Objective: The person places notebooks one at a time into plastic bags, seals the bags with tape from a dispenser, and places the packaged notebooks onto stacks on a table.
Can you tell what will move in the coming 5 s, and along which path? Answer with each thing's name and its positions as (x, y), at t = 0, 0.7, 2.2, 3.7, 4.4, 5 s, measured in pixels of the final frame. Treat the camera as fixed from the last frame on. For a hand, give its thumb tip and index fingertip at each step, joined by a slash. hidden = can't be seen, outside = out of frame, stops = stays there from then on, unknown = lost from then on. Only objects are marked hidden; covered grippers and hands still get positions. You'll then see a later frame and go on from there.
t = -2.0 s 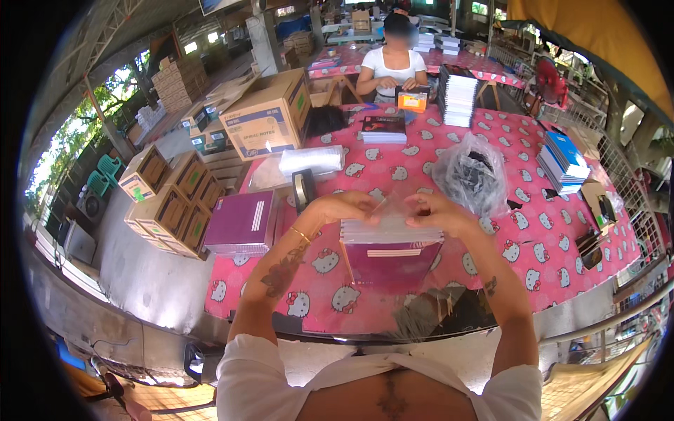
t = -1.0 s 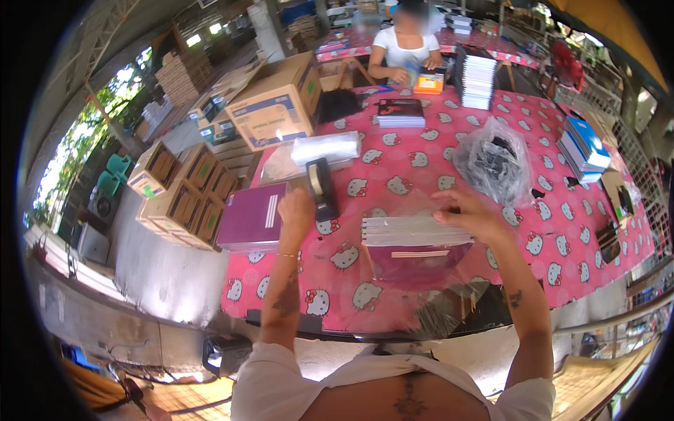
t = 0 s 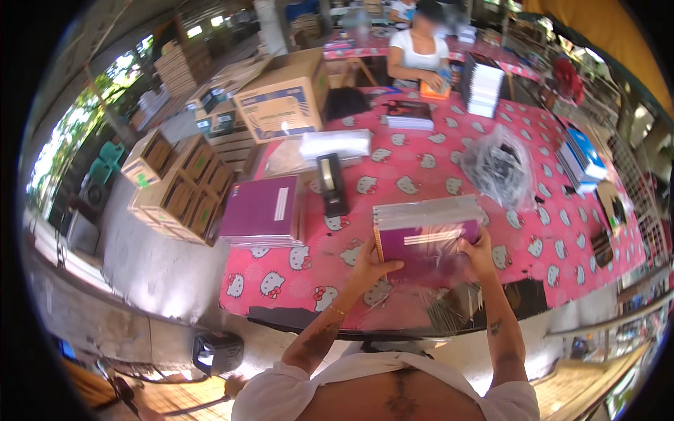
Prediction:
plastic-wrapped purple notebook bundle: (427, 238) (258, 199) (247, 203) stops
blue and purple notebook bundle: (586, 153) (586, 153) (587, 140) (462, 272) (476, 272) (432, 248)
left hand: (395, 261)/(386, 236) (240, 210)/(237, 224) (476, 201)/(470, 181) (410, 273)/(397, 232) (416, 271)/(410, 233) (405, 239)/(393, 238)
right hand: (452, 242)/(455, 218) (419, 283)/(428, 248) (595, 146)/(597, 153) (454, 284)/(477, 251) (475, 284)/(483, 253) (460, 262)/(458, 263)

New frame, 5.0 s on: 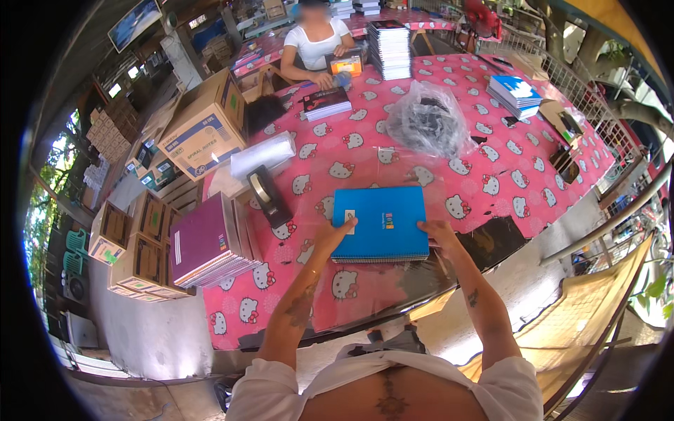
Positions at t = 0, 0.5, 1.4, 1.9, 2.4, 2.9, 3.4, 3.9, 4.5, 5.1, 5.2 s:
clear plastic wrapping sheet: (379, 232) (368, 238) (372, 237) (381, 218) (381, 208) (374, 222) (378, 224) (376, 226) (370, 222) stops
left hand: (353, 222)/(343, 225) (327, 291)/(323, 286) (292, 248)/(294, 245) (351, 167)/(350, 166) (361, 155)/(361, 149) (370, 232)/(372, 223) (372, 237)/(375, 223) (353, 244)/(352, 229) (265, 221)/(269, 225) (373, 237)/(358, 243) (369, 242)/(352, 246)
right hand: (416, 226)/(415, 227) (410, 293)/(413, 285) (454, 247)/(459, 238) (356, 277)/(356, 249) (357, 277)/(354, 252) (354, 271)/(356, 245) (453, 193)/(456, 181) (393, 261)/(390, 233) (389, 266)/(384, 235) (383, 262)/(381, 234) (383, 255)/(380, 231)

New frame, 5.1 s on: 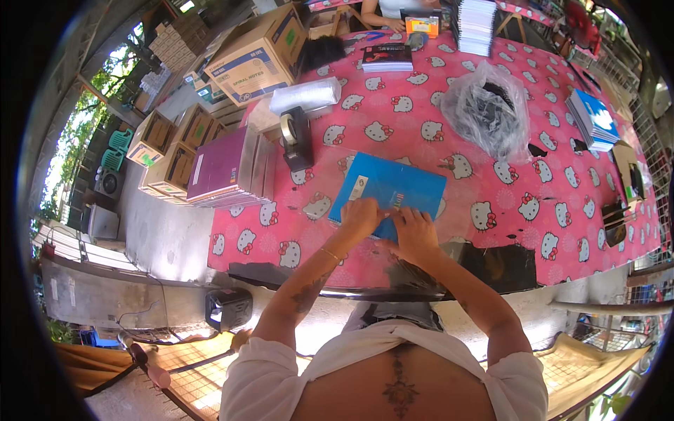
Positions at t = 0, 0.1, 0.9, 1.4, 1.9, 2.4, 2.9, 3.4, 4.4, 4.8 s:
clear plastic wrapping sheet: (388, 198) (387, 196) (398, 208) (389, 214) (390, 210) (392, 210) (392, 209) (389, 199) (391, 188) (398, 189)
left hand: (388, 213)/(372, 212) (382, 215)/(364, 213) (365, 209)/(361, 197) (346, 269)/(340, 236) (363, 269)/(361, 249) (349, 228)/(343, 219) (363, 255)/(369, 241) (378, 236)/(380, 232) (295, 147)/(297, 148) (306, 173)/(304, 171)
right hand: (385, 242)/(395, 213) (387, 235)/(396, 210) (426, 223)/(434, 208) (424, 280)/(442, 243) (402, 268)/(408, 254) (422, 243)/(434, 235) (407, 259)/(405, 246) (398, 251)/(403, 239) (404, 232)/(433, 188) (404, 234)/(434, 190)

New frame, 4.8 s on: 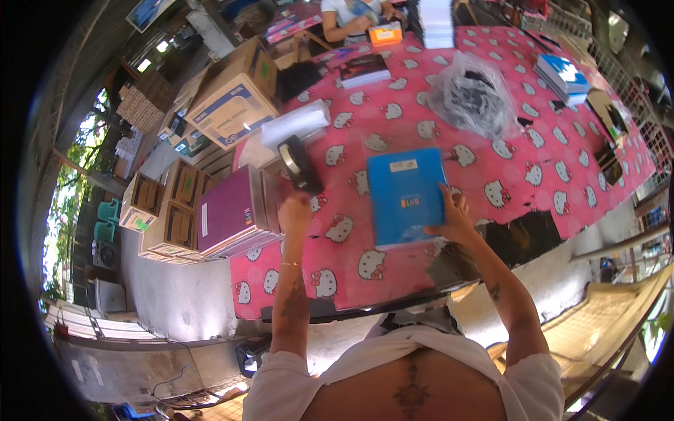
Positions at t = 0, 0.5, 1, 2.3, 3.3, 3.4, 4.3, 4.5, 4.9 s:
blue and purple notebook bundle: (408, 197) (400, 193) (405, 197) (394, 210) (385, 217) (389, 217) (391, 214) (398, 212) (388, 211)
clear plastic wrapping sheet: (408, 194) (401, 191) (405, 188) (384, 193) (372, 201) (376, 200) (391, 200) (395, 195) (384, 195)
left hand: (314, 202)/(310, 202) (404, 227)/(394, 215) (373, 184)/(363, 178) (304, 182)/(293, 170) (320, 171)/(325, 155) (324, 171)/(328, 157) (397, 182)/(398, 148) (383, 196)/(382, 132) (355, 185)/(356, 164)
right hand: (426, 233)/(441, 184) (417, 227)/(437, 180) (435, 180)/(443, 164) (440, 211)/(482, 122) (357, 212)/(349, 179) (372, 216)/(365, 188) (426, 238)/(401, 200) (413, 154)/(406, 139) (394, 136)/(387, 119)

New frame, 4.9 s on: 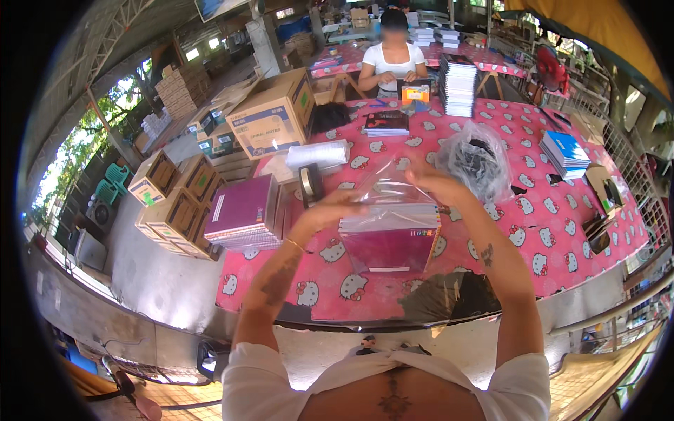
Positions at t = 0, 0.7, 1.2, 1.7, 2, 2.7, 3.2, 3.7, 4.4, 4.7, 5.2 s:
blue and purple notebook bundle: (390, 238) (396, 237) (402, 236) (393, 235) (390, 235) (398, 240) (388, 234) (234, 192) (244, 196) stops
clear plastic wrapping sheet: (390, 221) (396, 226) (401, 225) (391, 225) (389, 226) (398, 237) (388, 234) (234, 192) hidden hidden hidden
left hand: (369, 206)/(374, 193) (380, 226)/(378, 205) (385, 184)/(386, 188) (316, 198)/(315, 200) (305, 211)/(301, 213) (395, 214)/(400, 214) (365, 259)/(356, 236) (219, 207)/(214, 214) (319, 167)/(297, 164) (346, 199)/(333, 188) (379, 193)/(370, 179)
right hand: (408, 176)/(407, 164) (417, 230)/(421, 214) (414, 208)/(412, 198) (412, 207)/(412, 198) (412, 207)/(411, 196) (415, 209)/(419, 188) (423, 231)/(422, 218) (490, 198)/(485, 194) (598, 182)/(590, 188) (592, 165)/(588, 174) (583, 140)/(593, 139)

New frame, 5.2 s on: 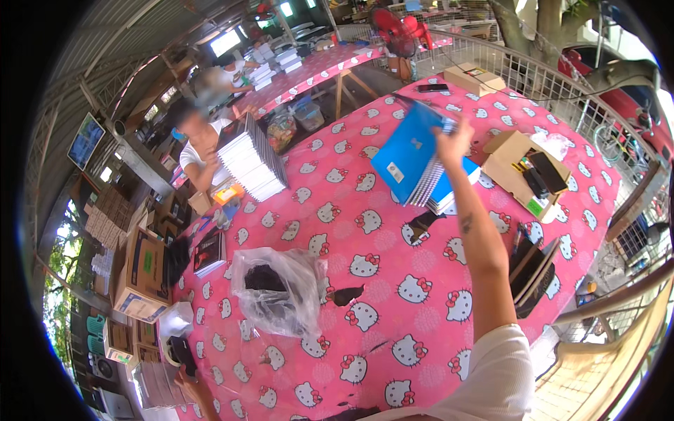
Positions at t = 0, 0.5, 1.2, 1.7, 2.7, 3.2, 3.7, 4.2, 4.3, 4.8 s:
blue spiral notebook bundle: (417, 156) (251, 370) (240, 419) outside (253, 384) (242, 389) stops
clear plastic wrapping sheet: (300, 379) (300, 379) (300, 379) (300, 379) (300, 379) (300, 379) (291, 381) (285, 380) (287, 380) (286, 362)
left hand: (195, 372)/(183, 365) (213, 390)/(195, 364) outside/(221, 416) outside (228, 386)/(228, 375) (221, 397)/(218, 383) outside outside outside (205, 366)/(205, 365)
right hand: (438, 129)/(457, 114) (226, 404)/(179, 375) outside/(238, 416) outside/(241, 420) (271, 393)/(283, 392) (281, 412)/(288, 407) outside outside outside outside/(228, 409)

